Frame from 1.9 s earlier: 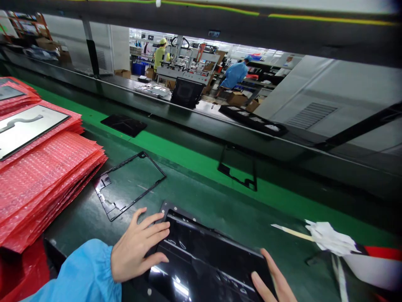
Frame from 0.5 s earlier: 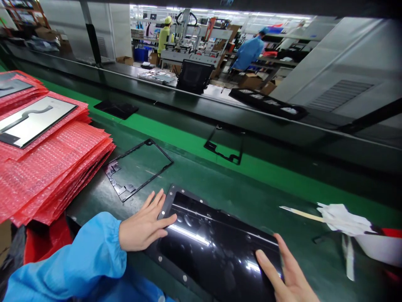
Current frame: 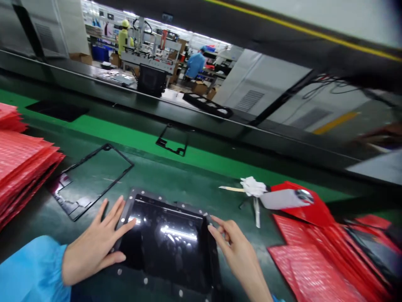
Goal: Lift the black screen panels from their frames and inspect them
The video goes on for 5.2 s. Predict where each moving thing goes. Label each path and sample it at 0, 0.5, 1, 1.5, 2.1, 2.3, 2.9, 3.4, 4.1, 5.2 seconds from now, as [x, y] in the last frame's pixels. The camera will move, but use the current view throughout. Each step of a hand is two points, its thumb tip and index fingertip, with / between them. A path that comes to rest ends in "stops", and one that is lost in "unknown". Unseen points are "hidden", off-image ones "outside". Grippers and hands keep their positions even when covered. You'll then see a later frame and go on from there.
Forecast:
glossy black screen panel: [170, 245] [168, 240] [167, 233] [162, 240] [165, 242] [167, 240] [167, 240] [167, 240] [164, 243] [164, 224]
black plastic frame: [173, 140] [173, 140] [173, 140] [173, 140] [173, 140] [173, 140] [146, 135] [192, 161] [194, 183] [194, 183]
left hand: [122, 246]/[137, 221] [140, 220]/[144, 194] [143, 218]/[145, 190] [121, 246]/[132, 219] [130, 246]/[136, 218] [130, 244]/[132, 215] [107, 232]/[110, 213] [107, 231]/[113, 216] [115, 237]/[124, 219] [128, 218]/[127, 207]
right hand: [212, 226]/[212, 219] [204, 218]/[207, 209] [202, 217]/[208, 211] [214, 295]/[217, 242] [207, 247]/[211, 219] [178, 176]/[177, 162] [153, 145]/[144, 141] [176, 172]/[170, 161] [175, 215]/[166, 205] [228, 252]/[209, 243]

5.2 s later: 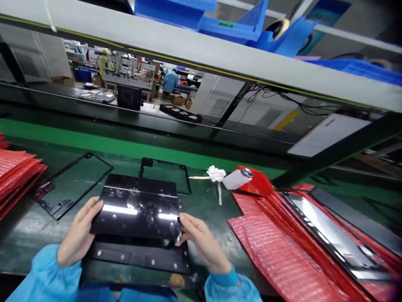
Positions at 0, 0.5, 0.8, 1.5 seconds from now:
glossy black screen panel: [138, 207] [125, 199] stops
left hand: [105, 202]/[106, 197] [92, 192]/[94, 187] [91, 192]/[93, 185] [87, 194]/[90, 185]
right hand: [181, 213]/[172, 213] [166, 210]/[158, 207] stops

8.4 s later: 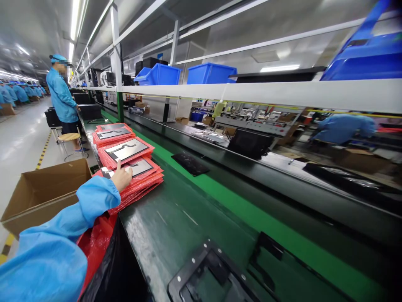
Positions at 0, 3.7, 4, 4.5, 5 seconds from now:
glossy black screen panel: [137, 168] outside outside outside outside
left hand: [129, 174]/[131, 173] [200, 271]/[213, 251] [196, 257]/[208, 242] [195, 268]/[212, 263] [189, 301]/[212, 265]

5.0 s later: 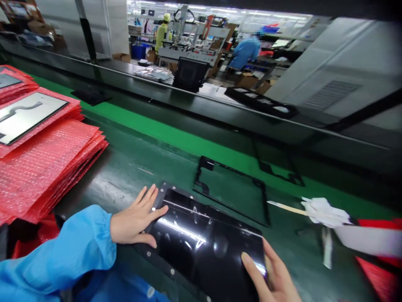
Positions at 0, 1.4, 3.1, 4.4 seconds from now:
glossy black screen panel: [206, 247] [181, 255] [185, 246] [192, 255]
right hand: [250, 252]/[261, 236] [248, 244]/[252, 236] outside/[258, 279] [219, 226]/[205, 212]

